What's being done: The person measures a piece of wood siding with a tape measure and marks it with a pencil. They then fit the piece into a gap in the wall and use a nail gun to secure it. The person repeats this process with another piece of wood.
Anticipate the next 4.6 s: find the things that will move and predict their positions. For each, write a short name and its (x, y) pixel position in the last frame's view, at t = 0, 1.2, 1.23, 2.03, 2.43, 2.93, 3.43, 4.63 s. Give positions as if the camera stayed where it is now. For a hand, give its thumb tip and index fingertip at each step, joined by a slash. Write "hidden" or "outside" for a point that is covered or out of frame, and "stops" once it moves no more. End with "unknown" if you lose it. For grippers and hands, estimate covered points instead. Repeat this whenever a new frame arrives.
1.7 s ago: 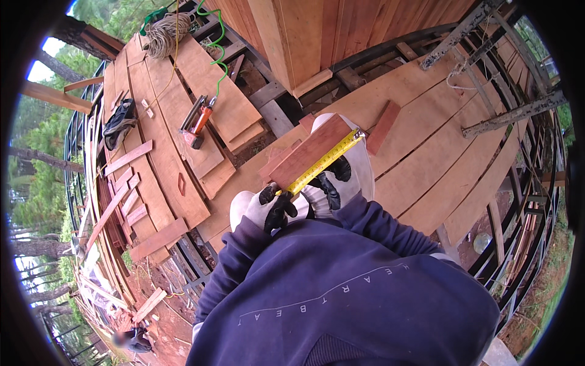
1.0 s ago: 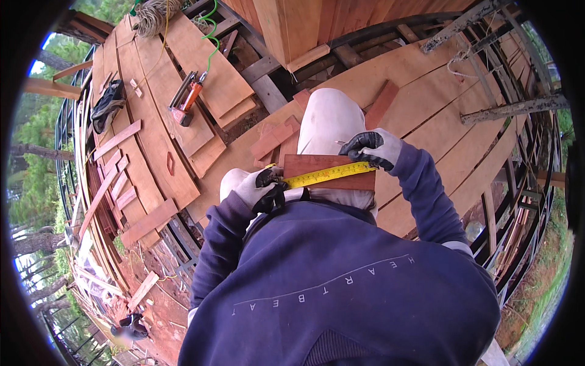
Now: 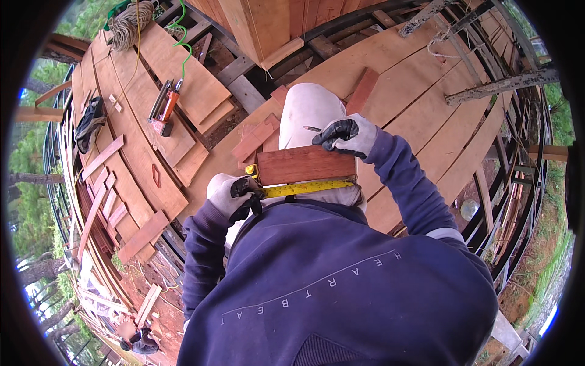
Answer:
dark green pencil: (315, 130) (314, 133) (313, 133) (313, 134) (312, 135) (326, 126) (381, 143) (339, 185)
left hand: (251, 198)/(253, 192) (258, 198)/(258, 194) (258, 198)/(257, 194) (266, 196)/(262, 198) (270, 194)/(266, 197) (271, 194)/(270, 193) stops
right hand: (337, 145)/(321, 143) (334, 149)/(321, 146) (333, 149)/(321, 146) (333, 150)/(321, 147) (335, 150)/(321, 148) (335, 152)/(327, 139) (367, 147)/(348, 139) (334, 191)/(326, 178)

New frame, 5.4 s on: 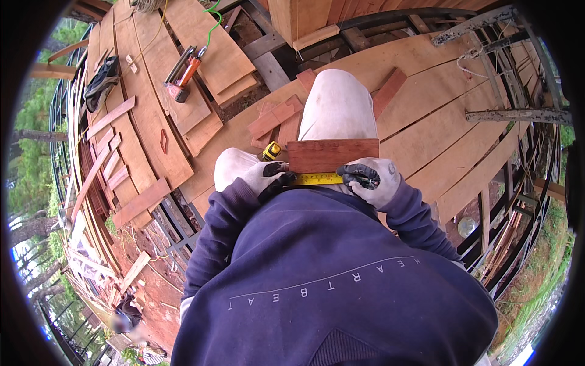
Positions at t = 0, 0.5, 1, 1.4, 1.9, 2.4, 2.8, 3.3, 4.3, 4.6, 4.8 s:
short reddish-brown wood siding piece: (334, 155) (333, 155) (406, 100) (338, 116) (253, 114) (291, 100) (295, 82) (308, 60) (253, 68) (237, 84) (284, 89)
yellow tape measure: (271, 151) (273, 150) (272, 148) (288, 147) hidden hidden hidden hidden hidden hidden hidden
dark green pencil: (358, 178) (393, 156) hidden hidden hidden hidden hidden hidden hidden hidden hidden
L-shaped wooden try square: (388, 92) (388, 92) (388, 92) (388, 92) (388, 92) (399, 87) (459, 37) hidden hidden hidden hidden
left hand: (289, 177)/(289, 174) (287, 177)/(287, 175) (257, 133)/(258, 125) (293, 151)/(292, 127) (249, 138)/(250, 121) (287, 132)/(285, 105) (293, 119)/(292, 90) (304, 145)/(317, 134) (261, 139)/(254, 104) (236, 117)/(239, 107) (268, 122)/(266, 120)
right hand: (356, 182)/(349, 168) (378, 151)/(380, 138) (439, 129)/(441, 120) (382, 145)/(391, 132) (382, 103)/(390, 112) (371, 109)/(385, 120) (419, 109)/(416, 103) (361, 115)/(373, 85) (376, 109)/(378, 75) (389, 103)/(402, 70) (370, 102)/(373, 67)

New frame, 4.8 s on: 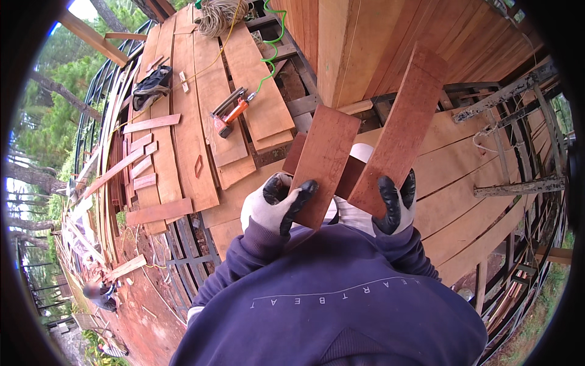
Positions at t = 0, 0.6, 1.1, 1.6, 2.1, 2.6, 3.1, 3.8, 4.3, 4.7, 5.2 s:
short reddish-brown wood siding piece: (322, 165) (316, 167) (316, 161) (312, 153) (320, 161) (310, 147) (321, 126) (314, 141) (313, 130) (316, 132) (319, 136)
L-shaped wooden try square: (399, 139) (395, 117) (339, 233) (289, 176) (279, 171) (291, 169) (281, 149) (238, 167) (199, 187) (179, 200) (181, 198)
left hand: (306, 188)/(304, 185) (305, 199)/(306, 179) (297, 185)/(308, 175) (311, 205)/(317, 194) (299, 213)/(308, 206) (294, 198)/(298, 180) (297, 180)/(301, 169) (295, 211)/(293, 195) (296, 203)/(301, 190) (295, 202)/(300, 188) (296, 211)/(299, 196)
right hand: (382, 187)/(390, 159) (373, 185)/(381, 161) (362, 201)/(365, 207) (338, 218)/(331, 206) (359, 206)/(363, 180) (340, 221)/(335, 217) (355, 183)/(356, 158) (349, 202)/(345, 174) (348, 201)/(344, 169) (347, 201)/(348, 173) (348, 202)/(343, 178)

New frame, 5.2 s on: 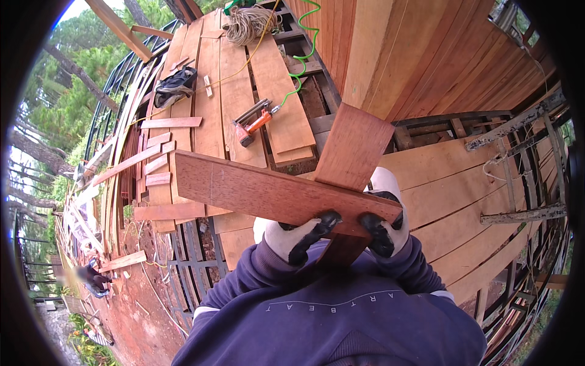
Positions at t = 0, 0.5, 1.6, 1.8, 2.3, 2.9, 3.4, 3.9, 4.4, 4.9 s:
short reddish-brown wood siding piece: (352, 156) (353, 155) (353, 155) (346, 144) (329, 140) (343, 145) (353, 151) (364, 149) (362, 151) (333, 154)
dark green pencil: hidden hidden hidden hidden hidden (464, 227) (399, 179) (391, 192) (389, 193) (395, 190)
L-shaped wooden try square: (292, 196) (293, 196) (293, 195) (292, 178) (291, 174) (268, 180) (269, 186) stops
left hand: (324, 224)/(328, 211) (325, 223)/(329, 209) (326, 220)/(330, 207) (318, 202)/(319, 188) (312, 206)/(319, 187) (307, 210)/(311, 197) (319, 223)/(319, 201) (323, 225)/(324, 207) (321, 225)/(324, 206) (299, 217)/(302, 203)
right hand: (371, 220)/(367, 197) (372, 223)/(369, 196) (371, 222)/(370, 195) (366, 213)/(364, 186) (370, 203)/(361, 184) (445, 216)/(419, 176) (392, 183)/(374, 171) (379, 199)/(353, 174) (378, 199)/(355, 179) (387, 195)/(385, 164)

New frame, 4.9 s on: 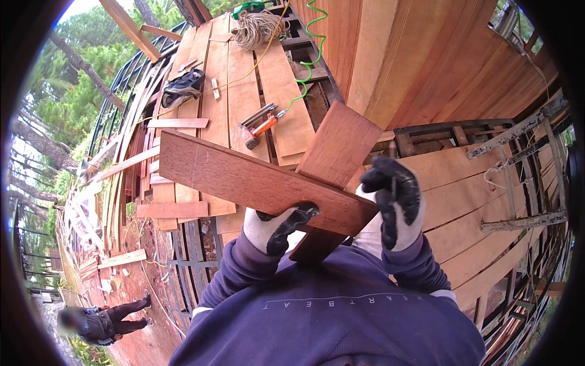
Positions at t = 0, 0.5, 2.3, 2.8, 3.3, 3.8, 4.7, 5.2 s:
short reddish-brown wood siding piece: (335, 154) (341, 156) (345, 155) (343, 156) (332, 154) (315, 151) (297, 139) (329, 170)
dark green pencil: (394, 188) (374, 208) (324, 186) (335, 189) (335, 186) (368, 181) hidden hidden
L-shaped wooden try square: (272, 186) (272, 188) (269, 189) (273, 189) (273, 189) (274, 187) (285, 176) (353, 149)
left hand: (301, 213)/(305, 199) (305, 217)/(311, 204) (313, 219)/(314, 195) (312, 221)/(314, 201) (304, 213)/(304, 196) (293, 204)/(291, 190) (283, 195)/(291, 182) (319, 194)/(322, 172)
right hand: (386, 192)/(384, 164) (361, 213)/(357, 193) (353, 224)/(347, 197) (360, 221)/(355, 196) (357, 216)/(350, 189) (386, 209)/(381, 185) (372, 192)/(368, 168) (399, 194)/(399, 182)

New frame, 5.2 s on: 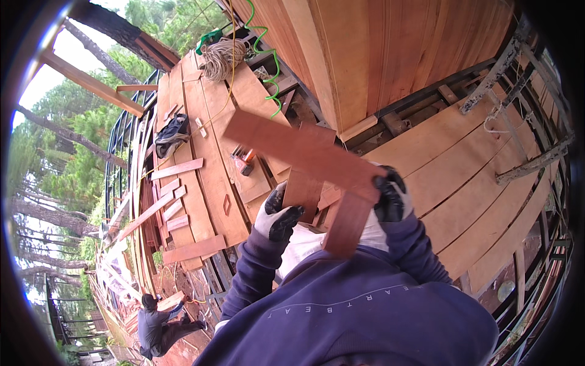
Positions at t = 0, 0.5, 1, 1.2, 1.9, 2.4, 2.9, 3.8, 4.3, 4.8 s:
short reddish-brown wood siding piece: (303, 183) (312, 190) (313, 174) (306, 148) (281, 160) (312, 181) (283, 148) (268, 67) (329, 36) (332, 34)
dark green pencil: hidden hidden hidden hidden hidden hidden hidden (367, 36) (379, 46) (365, 43)
L-shaped wooden try square: (315, 158) (437, 176) (420, 191) (421, 190) (423, 177) stops
left hand: (299, 209)/(299, 187) (300, 211)/(299, 200) (296, 202)/(294, 186) (289, 171)/(282, 158) (263, 184)/(258, 172) (286, 201)/(290, 184) (254, 179)/(255, 167) (244, 91)/(241, 88) (286, 52)/(285, 42) (294, 51)/(294, 44)
right hand: (384, 183)/(381, 170) (450, 200)/(450, 199) (415, 217)/(415, 222) (418, 215)/(415, 220) (398, 226)/(400, 228) (382, 178)/(376, 170) (320, 145)/(316, 132) (353, 55)/(355, 41) (350, 48)/(365, 43) (342, 48)/(350, 45)

